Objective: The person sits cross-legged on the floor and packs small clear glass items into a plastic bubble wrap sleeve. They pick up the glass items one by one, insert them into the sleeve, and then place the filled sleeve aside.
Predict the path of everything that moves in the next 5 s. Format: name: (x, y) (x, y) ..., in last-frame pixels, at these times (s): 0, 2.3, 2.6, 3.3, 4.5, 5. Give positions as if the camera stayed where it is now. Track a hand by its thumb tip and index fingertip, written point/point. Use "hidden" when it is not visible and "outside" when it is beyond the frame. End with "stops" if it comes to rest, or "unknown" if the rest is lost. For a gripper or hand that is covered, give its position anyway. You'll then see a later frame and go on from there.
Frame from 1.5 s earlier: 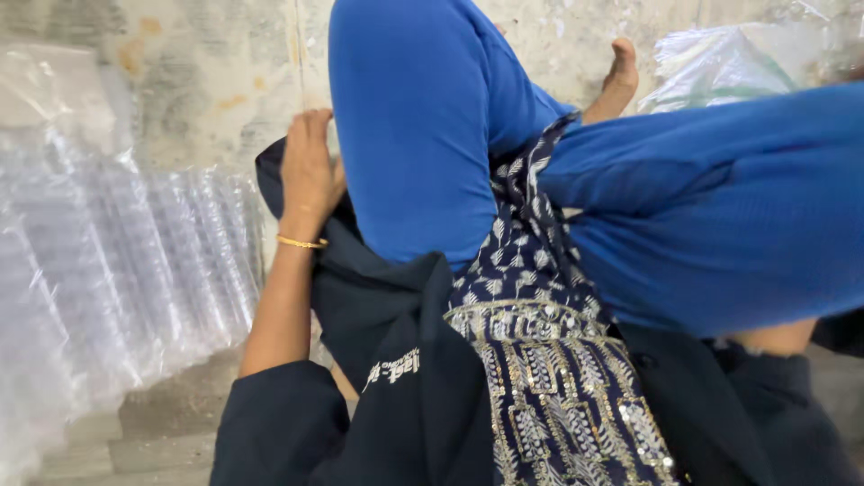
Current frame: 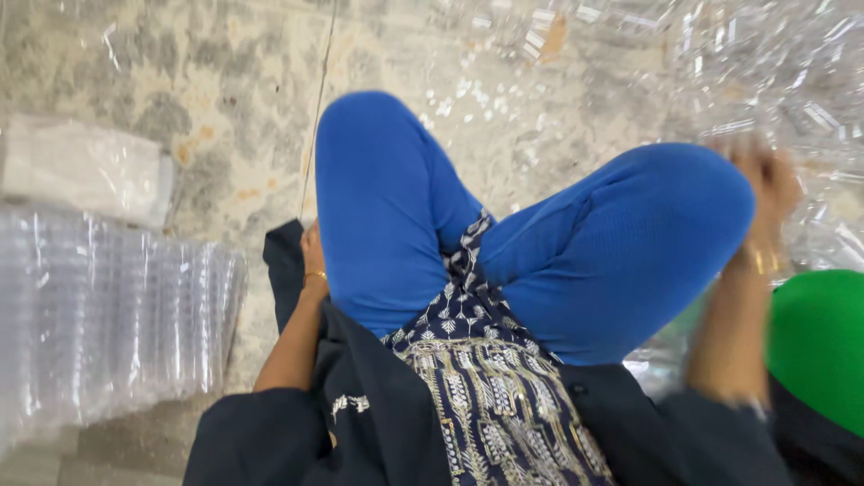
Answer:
small clear cup: hidden hidden (296, 1) (456, 83) hidden hidden

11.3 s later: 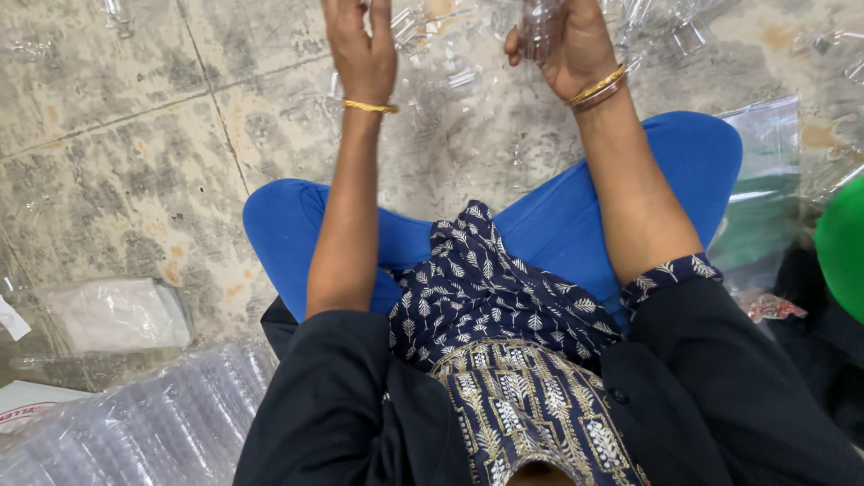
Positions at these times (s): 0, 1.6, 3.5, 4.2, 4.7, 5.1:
stack of clear cups: (541, 27) (539, 29) (512, 41) (443, 138) (341, 136) (390, 145)
left hand: outside outside (343, 1)/outside (431, 145)/(416, 119) (334, 130)/(325, 111) (333, 159)/(322, 90)
right hand: outside outside (540, 5)/(485, 32) (465, 168)/(474, 131) (462, 141)/(464, 143) (450, 181)/(446, 160)

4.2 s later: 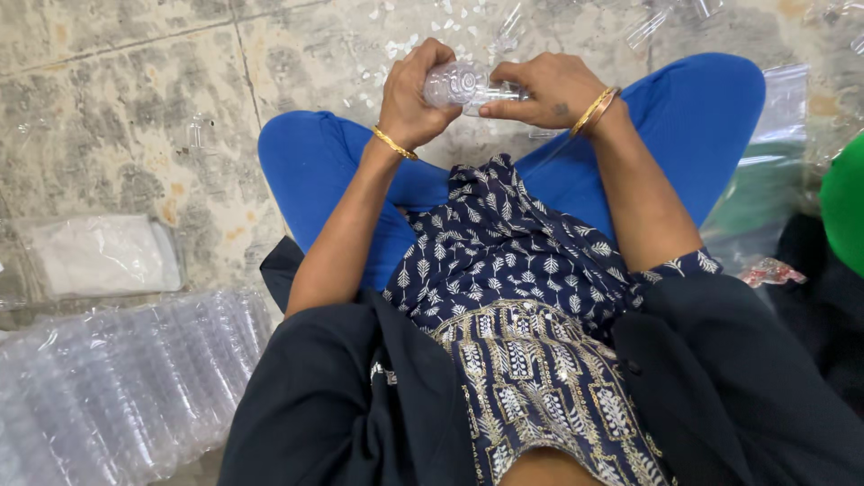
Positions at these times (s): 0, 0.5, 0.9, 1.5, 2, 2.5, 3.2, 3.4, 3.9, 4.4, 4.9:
stack of clear cups: (466, 86) (370, 62) (421, 72) (423, 128) (307, 155) (320, 184) (311, 198) (324, 214) (330, 212) (349, 195) (326, 165)
clear plastic sleeve: (769, 155) (769, 155) (769, 155) (769, 155) (769, 155) (769, 155) (769, 155) (769, 155) (769, 155) (769, 155) (750, 190)
left hand: (453, 93)/(443, 62) (366, 51)/(358, 35) (366, 74)/(359, 8) (417, 177)/(409, 126) (424, 197)/(412, 153) (439, 246)/(446, 209) (434, 254)/(440, 223) (434, 262)/(443, 231) (444, 235)/(446, 200) (441, 193)/(429, 150) (432, 184)/(420, 144)
right hand: (486, 117)/(495, 85) (490, 79)/(489, 87) (477, 114)/(471, 100) (601, 156)/(603, 150) (555, 176)/(551, 158) (446, 208)/(435, 194) (446, 214)/(443, 202) (443, 214)/(442, 199) (475, 185)/(475, 176) (707, 127)/(714, 111) (731, 140)/(741, 142)

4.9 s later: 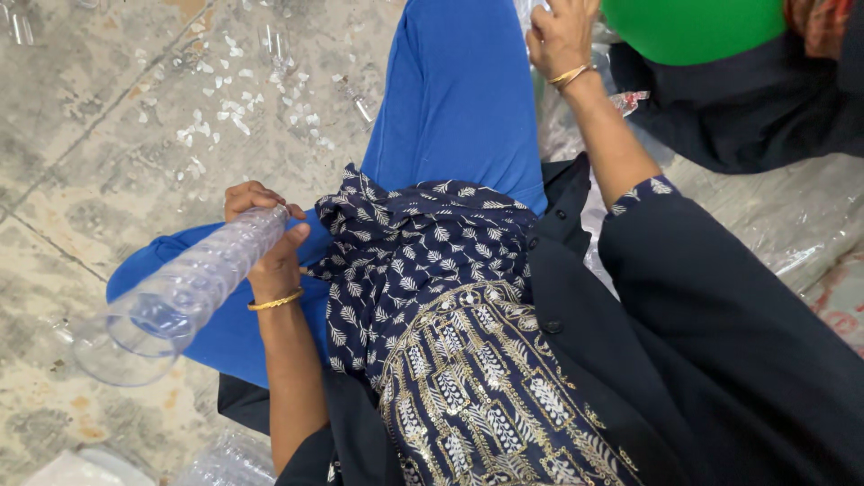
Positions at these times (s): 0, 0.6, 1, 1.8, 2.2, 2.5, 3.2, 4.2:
stack of clear cups: (196, 283) (188, 281) (202, 283) (178, 137) (322, 128) (292, 166) (284, 183) (97, 330)
clear plastic sleeve: (564, 54) (578, 41) (590, 29) (465, 131) (427, 141) (376, 162) (388, 182) (330, 166)
left hand: (312, 228)/(271, 203) (312, 225)/(269, 198) (326, 221)/(285, 194) (340, 148)/(307, 133) (403, 164)/(379, 145) (410, 196)/(378, 170) (404, 206)/(370, 182) (262, 219)/(228, 226)

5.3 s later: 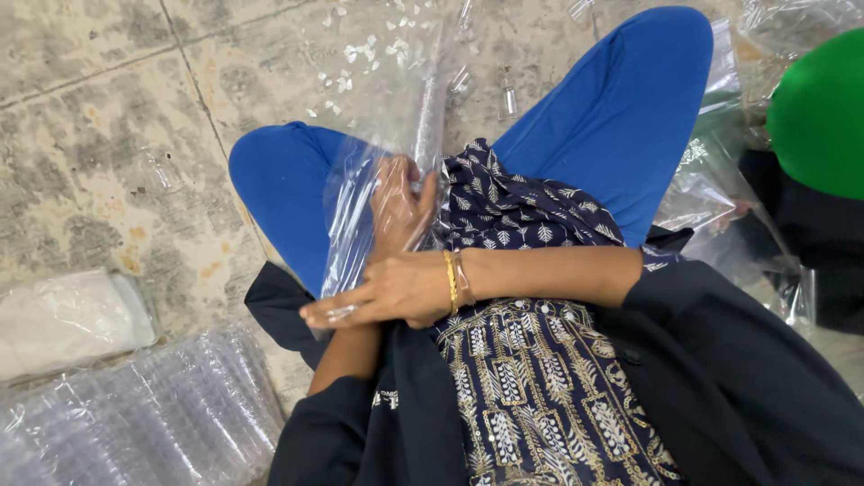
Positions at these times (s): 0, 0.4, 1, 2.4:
stack of clear cups: (427, 115) (444, 95) hidden hidden
clear plastic sleeve: (382, 182) (414, 198) (425, 179) (425, 179)
left hand: (430, 179)/(412, 177) (439, 302)/(445, 288) (469, 47)/(454, 24) outside
right hand: (411, 306)/(318, 322) (407, 190)/(391, 139) (481, 132)/(467, 116) (559, 20)/outside

